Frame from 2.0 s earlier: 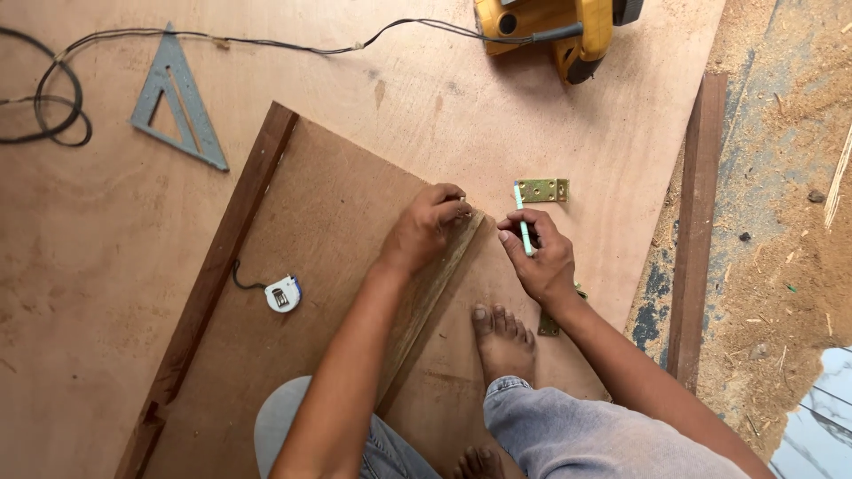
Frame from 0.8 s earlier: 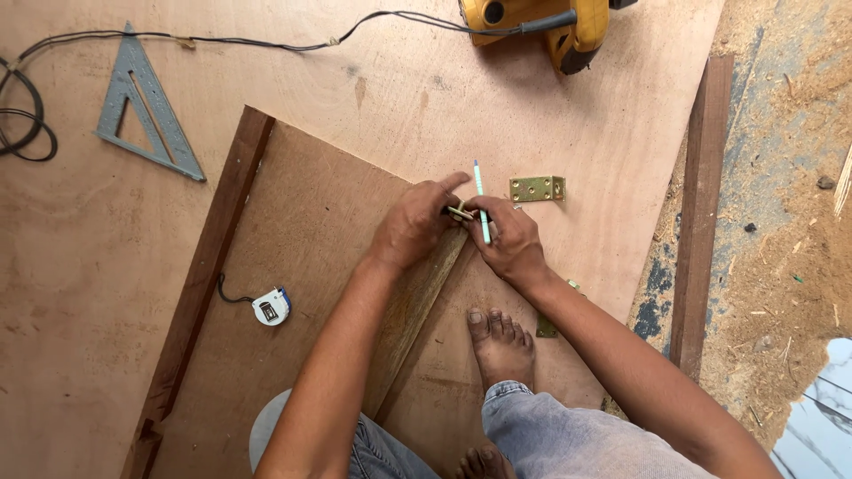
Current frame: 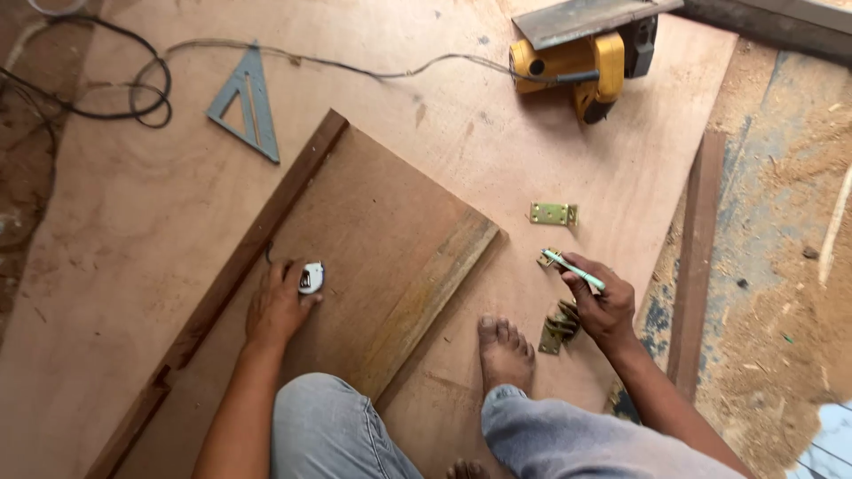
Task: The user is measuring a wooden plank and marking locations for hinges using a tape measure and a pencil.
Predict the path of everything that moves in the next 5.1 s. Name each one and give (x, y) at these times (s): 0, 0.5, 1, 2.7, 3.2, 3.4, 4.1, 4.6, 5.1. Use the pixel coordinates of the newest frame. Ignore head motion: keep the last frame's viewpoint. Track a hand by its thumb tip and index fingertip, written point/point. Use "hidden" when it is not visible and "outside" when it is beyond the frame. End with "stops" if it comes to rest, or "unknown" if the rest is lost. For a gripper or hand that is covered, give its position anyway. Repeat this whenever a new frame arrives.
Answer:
mint green pencil: (574, 270) (594, 263) (559, 256) (441, 240) (439, 281) (411, 342) (444, 32) (445, 65) (442, 66)
white and blue tape measure: (310, 278) (307, 284) (308, 297) outside (396, 460) (389, 396) (347, 160) (338, 167) (356, 158)
small square brass pivot plate: (547, 258) (621, 188) stops
left hand: (316, 300)/(300, 260) (321, 302)/(300, 267) (314, 311)/(299, 287) outside (429, 453)/(361, 430) (455, 398)/(355, 364) (352, 152)/(349, 156) (346, 158)/(343, 160) (362, 150)/(359, 154)
right hand: (565, 272)/(567, 255) (582, 264)/(579, 255) (544, 258)/(539, 243) (450, 260)/(429, 246) (412, 293)/(407, 297) (402, 377)/(394, 360) (433, 34)/(424, 41) (429, 86)/(427, 82) (427, 86)/(425, 84)

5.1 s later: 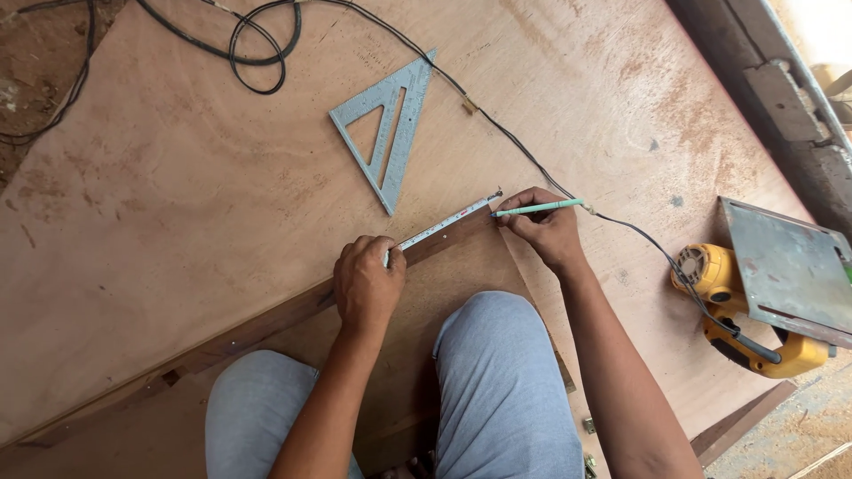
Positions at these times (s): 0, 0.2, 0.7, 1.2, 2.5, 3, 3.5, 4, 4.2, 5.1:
mint green pencil: (538, 208) (537, 209) (534, 213) (534, 214) (531, 206) (540, 226) (628, 427) (574, 434) (572, 446) (532, 386)
white and blue tape measure: (385, 258) (386, 258) (390, 260) (393, 262) (389, 262) (377, 275) (373, 316) (370, 349) (378, 359) (365, 365)
brass L-shaped hinge bracket: (583, 354) (583, 354) (583, 354) (583, 354) (583, 354) (583, 354) (583, 354) (583, 354) (583, 354) (464, 327)
left hand: (396, 249)/(391, 245) (397, 249)/(393, 245) (397, 251)/(393, 245) (399, 251)/(395, 245) (398, 249)/(395, 244) (388, 256)/(383, 252) (357, 390)/(319, 354) (380, 372)/(385, 349) (382, 379)/(395, 355) (478, 394)/(480, 360)
right hand: (507, 217)/(507, 209) (507, 218)/(509, 208) (503, 220)/(504, 212) (504, 219)/(511, 209) (503, 216)/(508, 208) (512, 233)/(516, 222) (612, 410)/(612, 394) (544, 450)/(553, 431) (556, 445)/(566, 431) (508, 382)/(519, 371)

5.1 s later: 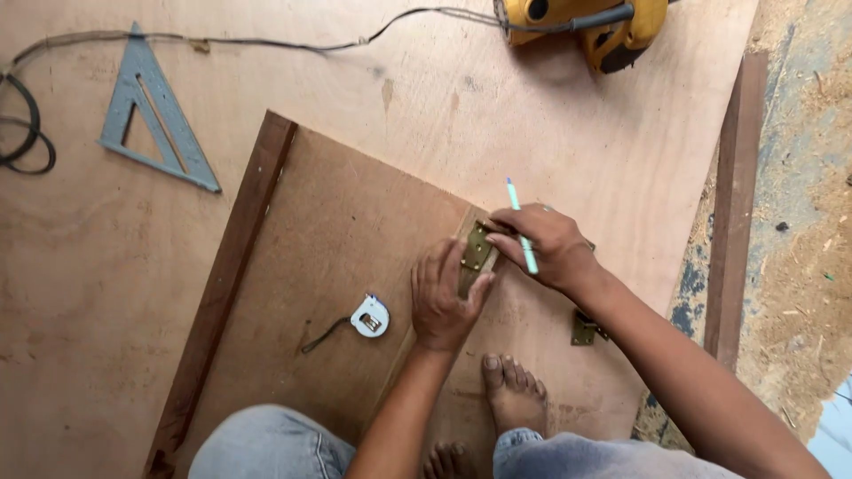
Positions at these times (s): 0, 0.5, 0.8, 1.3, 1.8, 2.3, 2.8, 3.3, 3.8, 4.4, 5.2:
mint green pencil: (522, 226) (546, 230) (547, 231) (549, 233) (556, 231) stops
brass L-shaped hinge bracket: (478, 246) (492, 245) (500, 245) (510, 240) (515, 231) (517, 230) (530, 225) stops
left hand: (489, 277)/(455, 239) (486, 274)/(462, 248) (490, 274)/(465, 246) (491, 271)/(468, 242) (492, 272)/(471, 243) (493, 272)/(471, 244) (501, 271)/(481, 243) stops
right hand: (496, 239)/(496, 220) (532, 243)/(518, 220) (531, 244)/(522, 222) (528, 244)/(523, 219) (532, 241)/(529, 219) (535, 241)/(535, 214) (539, 240)/(535, 216) (538, 242)/(537, 216) stops

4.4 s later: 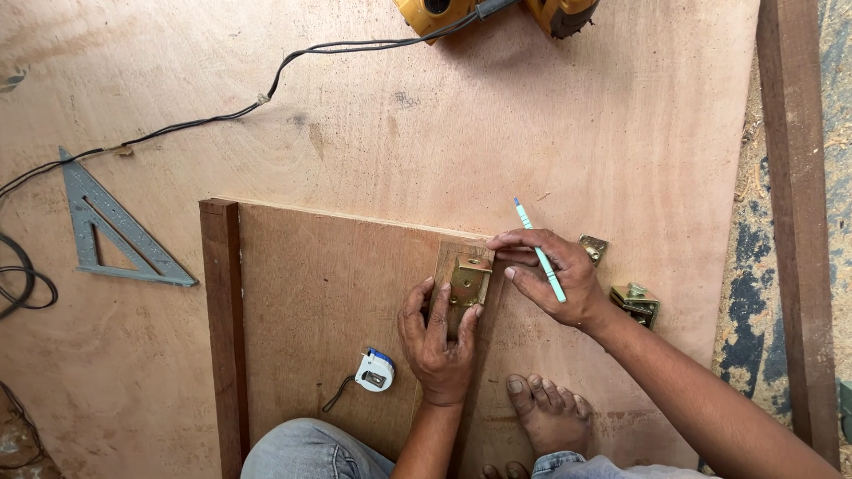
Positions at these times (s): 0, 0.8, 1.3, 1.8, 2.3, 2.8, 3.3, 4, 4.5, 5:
mint green pencil: (539, 250) (532, 258) (658, 283) (602, 323) (535, 328) (526, 327) (554, 295) (558, 285) (507, 317) (495, 307)
left hand: (479, 306)/(445, 284) (476, 306)/(442, 285) (466, 312)/(440, 283) (451, 308)/(453, 279) (455, 302)/(455, 277) (461, 312)/(457, 274) (468, 311)/(460, 273) (466, 317)/(457, 275) (463, 312)/(460, 275) (479, 308)/(463, 272)
right hand: (512, 272)/(503, 239) (507, 277)/(496, 245) (602, 296)/(605, 252) (562, 319)/(553, 307) (518, 326)/(515, 315) (520, 329)/(512, 310) (535, 297)/(527, 285) (535, 291)/(527, 273) (501, 315)/(497, 308) (485, 305)/(485, 296)

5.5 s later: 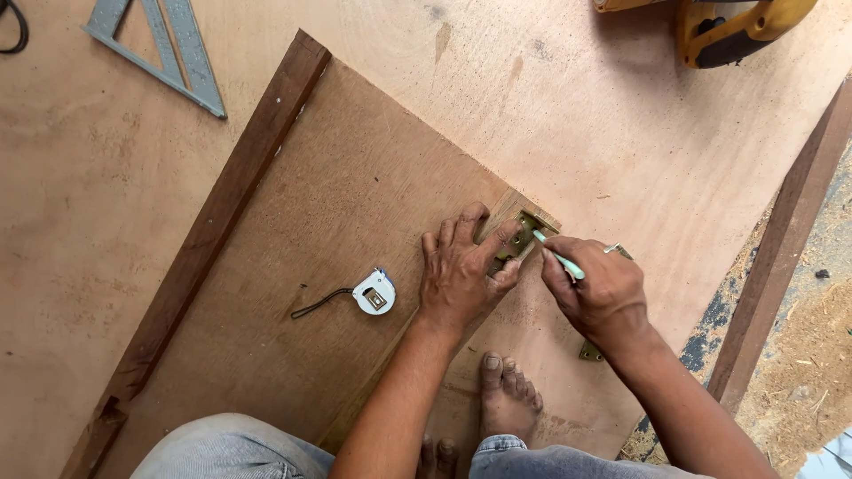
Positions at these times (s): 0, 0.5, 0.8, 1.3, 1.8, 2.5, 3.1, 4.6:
mint green pencil: (558, 254) (566, 250) (561, 276) (521, 271) (523, 269) (547, 264) (543, 263) (547, 244)
right hand: (548, 253)/(551, 245) (549, 251)/(554, 243) (547, 270)/(549, 264) (507, 272)/(507, 260) (509, 274)/(511, 261) (533, 259)/(535, 251) (532, 260)/(535, 251) (533, 240)/(534, 236)

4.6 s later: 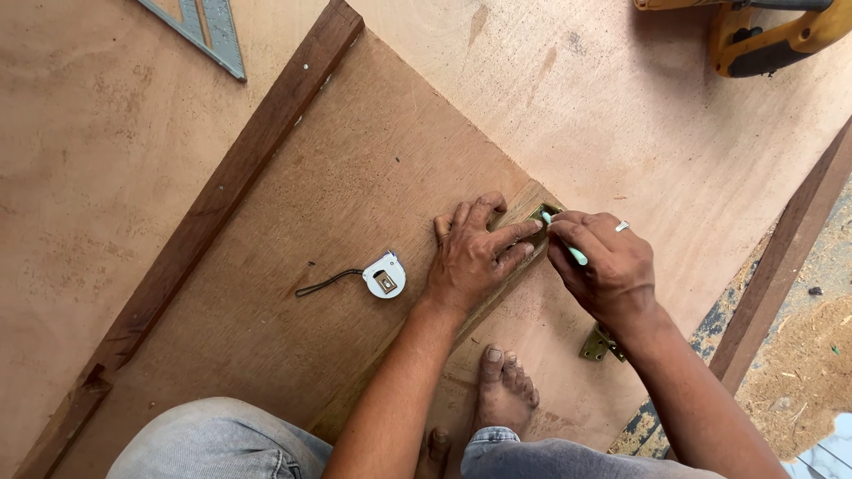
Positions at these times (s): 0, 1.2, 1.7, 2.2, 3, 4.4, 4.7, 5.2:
mint green pencil: (564, 238) (555, 271) (549, 266) (551, 267) (570, 224) outside outside (425, 1)
brass L-shaped hinge bracket: (541, 222) (540, 227) (540, 225) (541, 225) (526, 246) (363, 82) (356, 73) (356, 64)
left hand: (527, 251)/(534, 224) (524, 265)/(535, 218) (523, 263)/(535, 216) (522, 263)/(534, 217) (520, 275)/(525, 231) (379, 108)/(326, 53) (375, 99)/(305, 43) (377, 96)/(311, 38)
right hand: (549, 233)/(552, 229) (543, 263)/(546, 262) (538, 268)/(538, 260) (538, 269)/(541, 260) (544, 234)/(551, 215) (433, 12)/outside (429, 22)/outside (423, 34)/(401, 3)

